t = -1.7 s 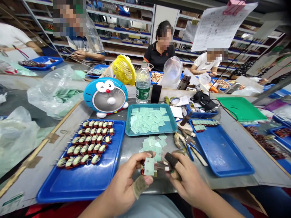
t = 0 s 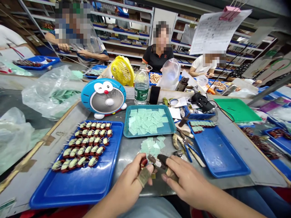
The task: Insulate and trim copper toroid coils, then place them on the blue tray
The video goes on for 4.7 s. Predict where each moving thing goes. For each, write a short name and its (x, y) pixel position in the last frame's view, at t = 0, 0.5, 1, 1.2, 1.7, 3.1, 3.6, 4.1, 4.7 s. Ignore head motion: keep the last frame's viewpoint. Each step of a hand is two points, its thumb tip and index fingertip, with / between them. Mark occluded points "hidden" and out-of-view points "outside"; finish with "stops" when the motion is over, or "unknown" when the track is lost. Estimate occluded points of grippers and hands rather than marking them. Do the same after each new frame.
copper toroid coil with green insulating plate: (145, 163) (144, 164) (142, 157) (146, 162) (145, 157) hidden hidden (139, 169) (126, 145)
flat-nose pliers with brown wrapped handles: (162, 166) (161, 165) (160, 165) (157, 165) (159, 160) hidden hidden (158, 165) (160, 158)
left hand: (152, 165)/(153, 162) (144, 163)/(151, 158) (143, 164)/(143, 147) (143, 167)/(147, 151) (147, 159)/(149, 163) unknown
right hand: (166, 176)/(164, 171) (164, 172)/(162, 168) (156, 182)/(156, 161) (154, 180)/(151, 166) (154, 174)/(153, 163) unknown

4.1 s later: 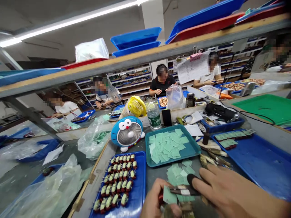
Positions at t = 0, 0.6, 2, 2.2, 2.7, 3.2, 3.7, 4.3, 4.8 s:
copper toroid coil with green insulating plate: (167, 196) (151, 172) (164, 184) (166, 181) (166, 180) (170, 182) (171, 185) (168, 181) (170, 187)
flat-nose pliers with brown wrapped handles: (187, 192) (190, 185) (174, 174) (176, 173) (180, 171) (179, 176) (179, 176) (180, 175) (184, 189)
left hand: (177, 206)/(171, 196) (145, 162)/(154, 168) (156, 171)/(166, 166) (156, 173)/(164, 166) (165, 177)/(166, 172) (170, 191)/(168, 173) (172, 194)/(171, 176) (170, 186)/(166, 172) (172, 193)/(170, 174)
right hand: (206, 188)/(194, 188) (193, 199)/(189, 192) (166, 182)/(166, 171) (168, 180)/(169, 171) (169, 178)/(174, 173) (170, 179)/(174, 178) (171, 182)/(176, 179) (173, 182)/(174, 177) (184, 204)/(177, 191)

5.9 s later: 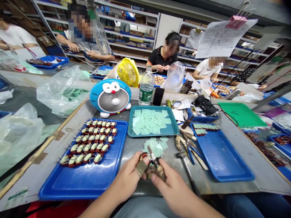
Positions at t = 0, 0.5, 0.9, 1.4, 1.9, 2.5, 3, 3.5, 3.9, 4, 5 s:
copper toroid coil with green insulating plate: (145, 159) (144, 162) (144, 165) (142, 161) (141, 156) (137, 156) (122, 147) (122, 149) (154, 153) (155, 152) (161, 161)
flat-nose pliers with brown wrapped handles: (156, 162) (155, 166) (153, 170) (150, 166) (149, 163) (149, 168) (161, 175) (166, 173) (186, 161) (187, 160) (188, 166)
left hand: (149, 159)/(149, 166) (149, 165)/(145, 172) (149, 166)/(147, 175) (146, 160)/(143, 170) (144, 157)/(144, 165) (141, 157)/(142, 161) (120, 142)/(129, 147) (121, 143)/(130, 149) unknown
right hand: (153, 175)/(151, 170) (153, 181)/(152, 175) (156, 193)/(155, 188) (153, 185)/(150, 178) (155, 179)/(150, 172) (154, 171)/(150, 163) (157, 175)/(159, 166) (159, 178)/(160, 166) (158, 162)/(158, 150) (158, 161)/(158, 149) (178, 166)/(171, 153)

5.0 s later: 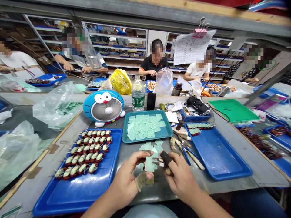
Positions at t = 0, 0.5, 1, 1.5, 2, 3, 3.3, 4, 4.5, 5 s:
copper toroid coil with green insulating plate: (149, 164) (147, 162) (138, 151) (137, 157) (136, 162) (139, 150) (141, 150) (141, 154) (142, 157) (140, 155)
flat-nose pliers with brown wrapped handles: (164, 165) (160, 158) (168, 173) (169, 172) (171, 177) (178, 167) stops
blue-handled wire cutters: (186, 152) (186, 152) (186, 152) (186, 152) (186, 152) (189, 149) (159, 163) (152, 159) (152, 162) (162, 158)
left hand: (151, 173)/(150, 156) (150, 168)/(149, 156) (136, 147)/(139, 147) (140, 156)/(138, 148) (140, 160)/(134, 158) (136, 147)/(136, 144) (137, 149)/(138, 141) (137, 154)/(142, 146) (139, 156)/(143, 149) (137, 153)/(142, 149)
right hand: (169, 169)/(161, 156) (168, 167)/(161, 160) (169, 187)/(172, 179) (169, 181)/(172, 174) (170, 178)/(174, 174) (187, 151)/(189, 148) (163, 166)/(160, 164) (155, 164)/(152, 164) (154, 166)/(154, 168) (161, 160)/(162, 163)

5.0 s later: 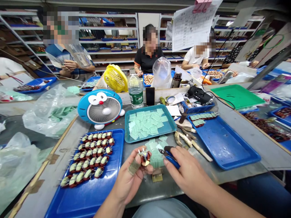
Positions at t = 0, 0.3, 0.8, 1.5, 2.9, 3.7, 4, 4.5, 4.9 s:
copper toroid coil with green insulating plate: (145, 157) (150, 159) (155, 158) (157, 171) (158, 172) (157, 170) (156, 172) (158, 171) (161, 169)
flat-nose pliers with brown wrapped handles: (190, 170) (190, 170) (190, 170) (190, 170) (190, 170) hidden hidden (176, 159) (183, 171)
blue-handled wire cutters: (170, 157) (170, 156) (167, 151) (196, 152) (195, 155) stops
left hand: (142, 157)/(147, 150) (156, 163)/(147, 149) (157, 168)/(154, 152) (156, 173)/(157, 170) (160, 174)/(159, 167) (160, 174)/(160, 164) (160, 173)/(161, 169) (160, 180)/(157, 162) (164, 174)/(163, 169)
right hand: (168, 159)/(170, 162) (164, 160)/(161, 156) (161, 155)/(159, 151) (193, 152)/(195, 150) (163, 174)/(163, 172) (160, 176)/(160, 171) (159, 175)/(161, 174) (177, 167)/(175, 160) (177, 181)/(175, 172)

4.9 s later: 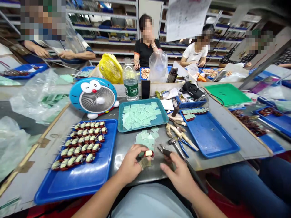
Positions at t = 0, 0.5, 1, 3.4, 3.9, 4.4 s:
copper toroid coil with green insulating plate: (149, 154) (155, 155) (158, 153) (194, 117) stops
flat-nose pliers with brown wrapped handles: (167, 155) (182, 160) (182, 160) (182, 160) hidden hidden
copper toroid coil with pale yellow core: (102, 124) (102, 124) (102, 124) (98, 125) (138, 152) (140, 151)
left hand: (151, 158)/(150, 155) (153, 170)/(149, 142) (154, 158)/(152, 139) (101, 120)/(98, 119) (139, 156)/(136, 155) (142, 166)/(137, 145)
right hand: (162, 164)/(161, 157) (156, 164)/(152, 152) (157, 165)/(154, 149) unknown

